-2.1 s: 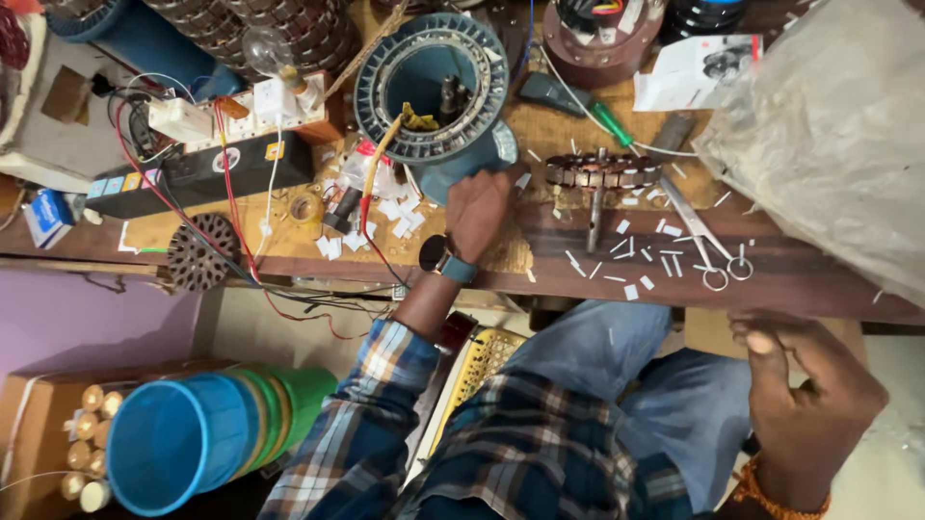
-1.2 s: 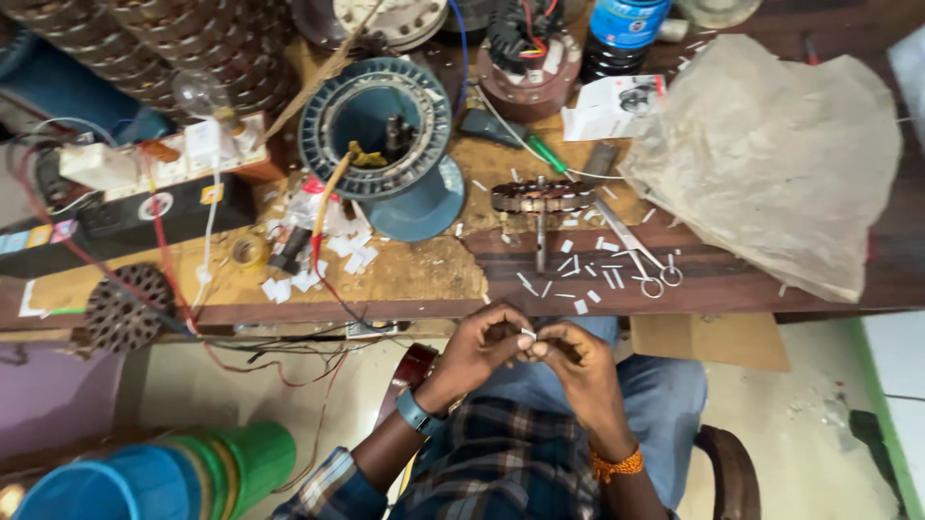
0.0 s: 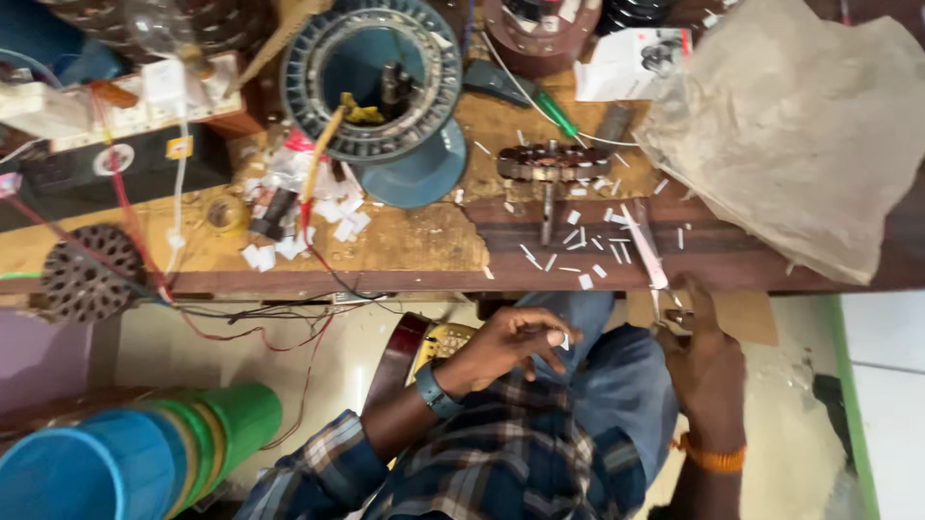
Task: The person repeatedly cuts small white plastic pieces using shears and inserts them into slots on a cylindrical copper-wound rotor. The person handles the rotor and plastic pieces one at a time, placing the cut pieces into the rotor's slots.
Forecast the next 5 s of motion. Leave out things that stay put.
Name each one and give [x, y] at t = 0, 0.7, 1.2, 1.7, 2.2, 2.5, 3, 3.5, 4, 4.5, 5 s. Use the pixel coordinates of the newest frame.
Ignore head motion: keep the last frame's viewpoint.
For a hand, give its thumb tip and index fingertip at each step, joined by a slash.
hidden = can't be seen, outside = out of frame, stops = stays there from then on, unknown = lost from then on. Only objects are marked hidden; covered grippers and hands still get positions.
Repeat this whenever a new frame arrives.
metal shears: [652, 269] [582, 329] [575, 327] [652, 332] [671, 331] [672, 329] [651, 356] [649, 341] [641, 317] [678, 307] [609, 305]
small white plastic piece: [564, 339] [580, 280] [568, 277] [550, 268] [564, 344] [577, 352] [578, 343] [564, 358] [557, 330] [497, 268] [545, 302]
left hand: [554, 333]/[563, 334] [576, 271]/[573, 273] [566, 265]/[565, 267] [553, 262]/[562, 254] [562, 349]/[560, 336] [575, 360]/[576, 353] [576, 347]/[575, 345] [559, 361]/[560, 352] [551, 327]/[556, 321] [513, 264]/[513, 263] [538, 294]/[541, 291]
right hand: [653, 324]/[677, 278] [556, 404]/[543, 360] [555, 391]/[542, 357] [610, 384]/[585, 358] [575, 351]/[580, 334] [582, 358]/[586, 344] [580, 349]/[588, 341] [551, 355]/[567, 347] [563, 342]/[580, 312] [632, 325]/[645, 295] [568, 369]/[564, 348]

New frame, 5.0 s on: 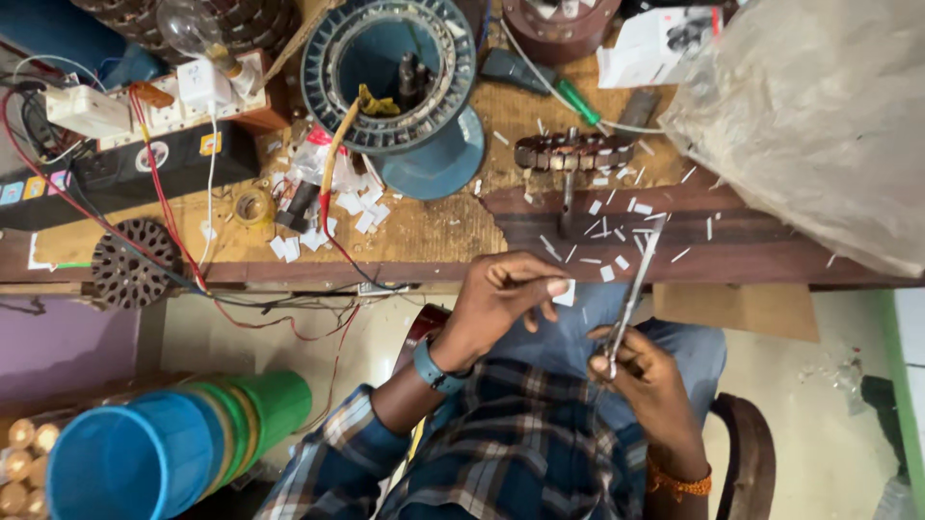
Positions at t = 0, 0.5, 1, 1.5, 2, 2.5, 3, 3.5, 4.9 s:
metal shears: [633, 296] [569, 346] [579, 357] [652, 333] [580, 356] [578, 357] [702, 346] [675, 222] [664, 216]
small white plastic piece: [565, 292] [563, 286] [569, 295] [585, 294] [571, 293] [566, 296] [565, 295] [591, 354] [586, 343]
left hand: [558, 284]/[561, 281] [560, 277]/[560, 280] [567, 285]/[563, 290] [570, 291]/[574, 286] [563, 289]/[567, 288] [559, 290]/[562, 293] [557, 300]/[565, 271] [583, 354]/[587, 353] [586, 346]/[584, 339]
right hand: [591, 361]/[587, 340] [539, 431]/[526, 386] [564, 430]/[552, 411] [582, 402]/[583, 373] [557, 448]/[546, 393] [565, 438]/[553, 406] [658, 394]/[662, 366] [709, 253]/[711, 231] [597, 351]/[596, 341]

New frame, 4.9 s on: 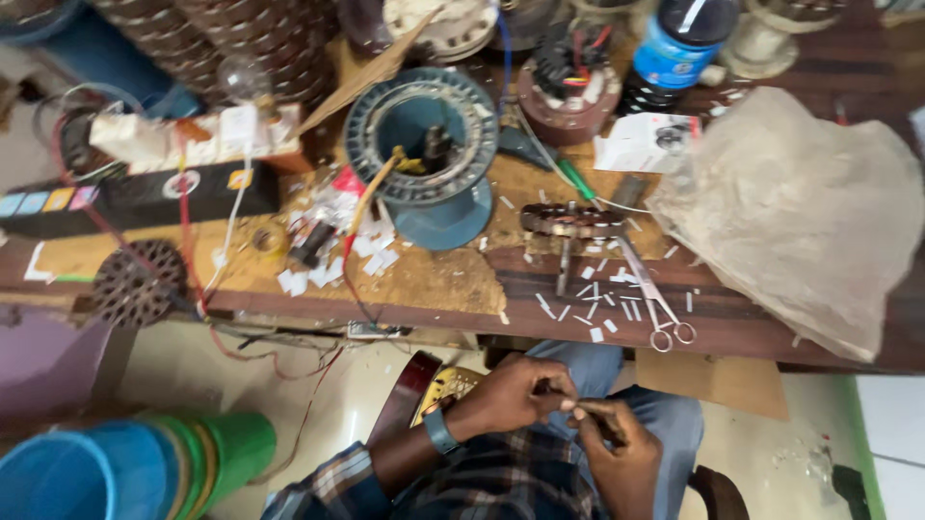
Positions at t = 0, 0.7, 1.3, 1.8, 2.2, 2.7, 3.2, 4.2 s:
small white plastic piece: [572, 404] [563, 400] [554, 375] [572, 369] [575, 374] [579, 379] [578, 392] [569, 377]
left hand: [573, 407]/[571, 401] [559, 399]/[558, 402] [538, 381]/[542, 372] [568, 374]/[573, 362] [570, 379]/[574, 365] [572, 380]/[572, 369] [573, 393]/[572, 389] [553, 380]/[558, 372]
right hand: [582, 414]/[582, 404] [570, 409]/[572, 397] [559, 378]/[558, 371] [579, 371]/[572, 364] [577, 376]/[582, 365] [585, 382]/[589, 369] [579, 398]/[591, 392] [575, 383]/[584, 368]

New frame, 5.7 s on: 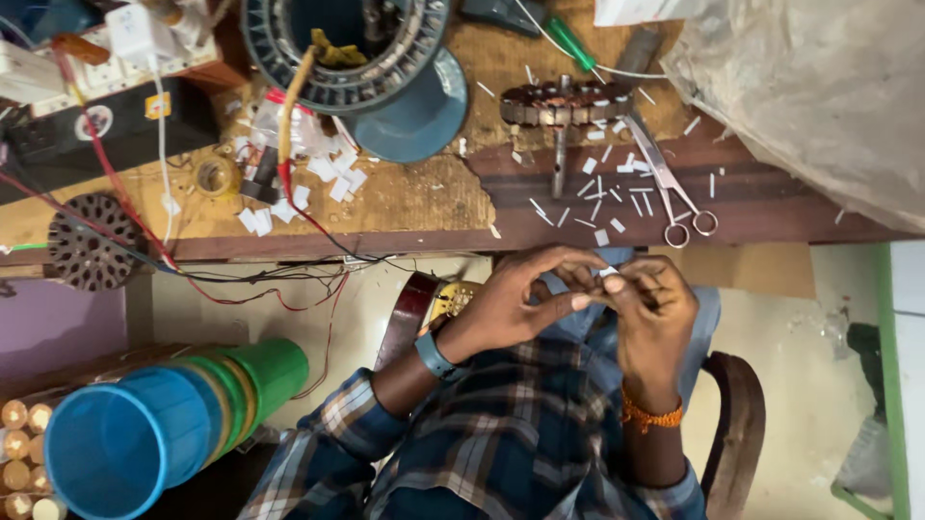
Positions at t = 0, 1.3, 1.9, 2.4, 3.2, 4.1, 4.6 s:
metal shears: [665, 178] [648, 227] [674, 162] [676, 154] stops
copper-wound rotor with shaft: [564, 107] [564, 107] [564, 107] [564, 107] [564, 107] [572, 150] [571, 163]
small white plastic piece: [607, 273] [576, 235] [589, 272] [587, 279] [567, 312] [728, 286] [583, 196]
left hand: [584, 303]/[598, 262] [568, 237]/[574, 226] [579, 271]/[582, 260] [579, 284]/[579, 276] [569, 320]/[565, 313] [575, 162]/[586, 47] [576, 181]/[582, 52]
right hand: [611, 275]/[620, 265] [654, 281]/[694, 226] [705, 231]/[690, 196] [590, 286]/[593, 273] [580, 311]/[577, 312] [727, 274]/[741, 283] [596, 195]/[601, 191]

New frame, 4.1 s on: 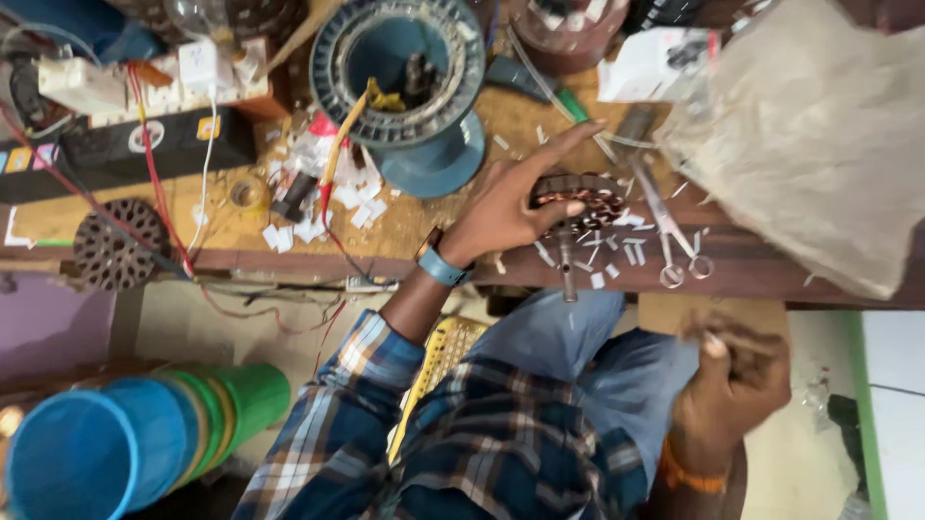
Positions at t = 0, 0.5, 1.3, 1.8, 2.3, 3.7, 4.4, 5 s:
copper-wound rotor with shaft: [575, 202] [574, 214] [590, 229] [590, 225] [586, 220] [614, 228] [591, 238] [583, 267]
small white plastic piece: [710, 337] [582, 244] [622, 225] [607, 224] [612, 216] [625, 222] [597, 241] [589, 273]
left hand: [577, 213]/[593, 118] [577, 230]/[589, 122] [590, 236]/[605, 195] [592, 232]/[608, 196] [601, 216]/[605, 161] [616, 232]/[612, 200] [597, 263]/[608, 214] [586, 280]/[568, 240]
right hand: [709, 325]/[721, 335] [594, 244]/[599, 240] [633, 225]/[643, 222] [631, 224]/[625, 213] [626, 217]/[628, 203] [658, 243]/[641, 232] [606, 247]/[616, 212] [595, 280]/[610, 241]

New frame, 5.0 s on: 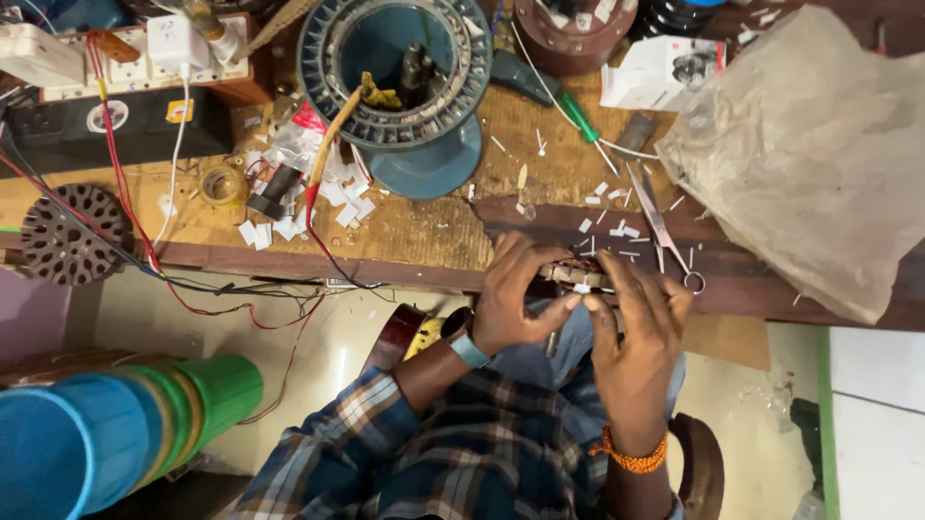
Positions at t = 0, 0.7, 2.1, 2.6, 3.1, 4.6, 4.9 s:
copper-wound rotor with shaft: [575, 279] [564, 298] [571, 159] [564, 159] stops
translucent plastic bag: [802, 156] [802, 156] [869, 155] [854, 143] [834, 148] [782, 175] [782, 175]
small white plastic piece: hidden hidden hidden hidden hidden [533, 306] [527, 327]
left hand: [579, 294]/[561, 252] [570, 314]/[558, 276] [558, 189]/[564, 150] [510, 293]/[521, 273] [514, 304]/[516, 289] [534, 311]/[536, 298] [527, 338]/[531, 331]
right hand: [588, 295]/[607, 256] [576, 309]/[591, 284] [883, 229]/outside [908, 118]/[910, 83] [897, 77]/[904, 57] [543, 313]/[547, 308] [671, 288]/[694, 287]

